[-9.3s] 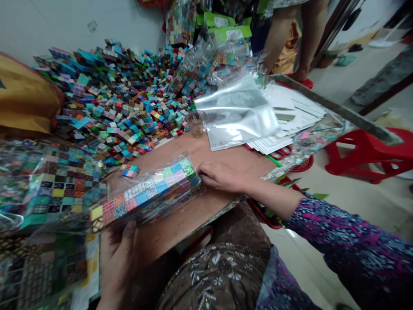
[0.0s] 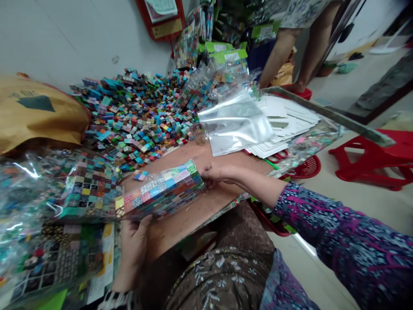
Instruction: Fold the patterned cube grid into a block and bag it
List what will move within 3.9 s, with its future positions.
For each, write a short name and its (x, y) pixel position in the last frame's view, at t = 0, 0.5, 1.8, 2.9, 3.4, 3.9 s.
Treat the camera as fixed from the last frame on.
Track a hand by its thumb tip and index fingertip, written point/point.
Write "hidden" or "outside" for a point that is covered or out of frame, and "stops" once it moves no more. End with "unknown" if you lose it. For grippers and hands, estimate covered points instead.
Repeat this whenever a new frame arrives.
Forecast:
multicolored patterned cube block: (161, 192) (161, 193) (162, 193) (162, 192) (170, 194) (177, 193)
clear plastic bag: (159, 189) (158, 191) (159, 192) (158, 191) (165, 193) (174, 192)
left hand: (149, 212)/(140, 203) (150, 214)/(144, 206) (150, 215)/(145, 208) (150, 216)/(145, 208) (150, 217)/(147, 204) (154, 222)/(145, 205)

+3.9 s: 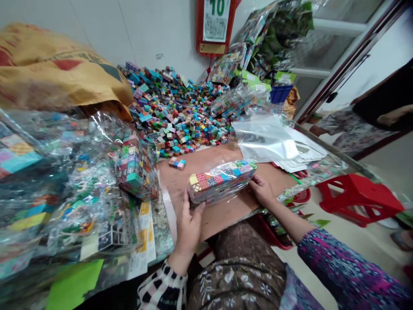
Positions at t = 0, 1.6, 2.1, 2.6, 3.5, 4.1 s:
left hand: (201, 203)/(187, 188) (199, 204)/(195, 199) (198, 203)/(193, 198) (197, 203)/(193, 202) (200, 201)/(195, 197) (197, 203)/(193, 203)
right hand: (246, 180)/(244, 180) (259, 172)/(247, 163) (251, 167)/(240, 159) (252, 165)/(241, 159) (252, 162)/(242, 162) (252, 163)/(241, 163)

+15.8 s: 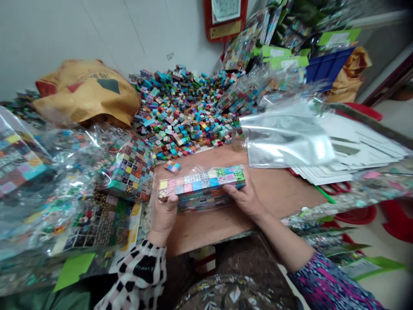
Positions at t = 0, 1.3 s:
left hand: (174, 196)/(176, 178) (183, 198)/(177, 187)

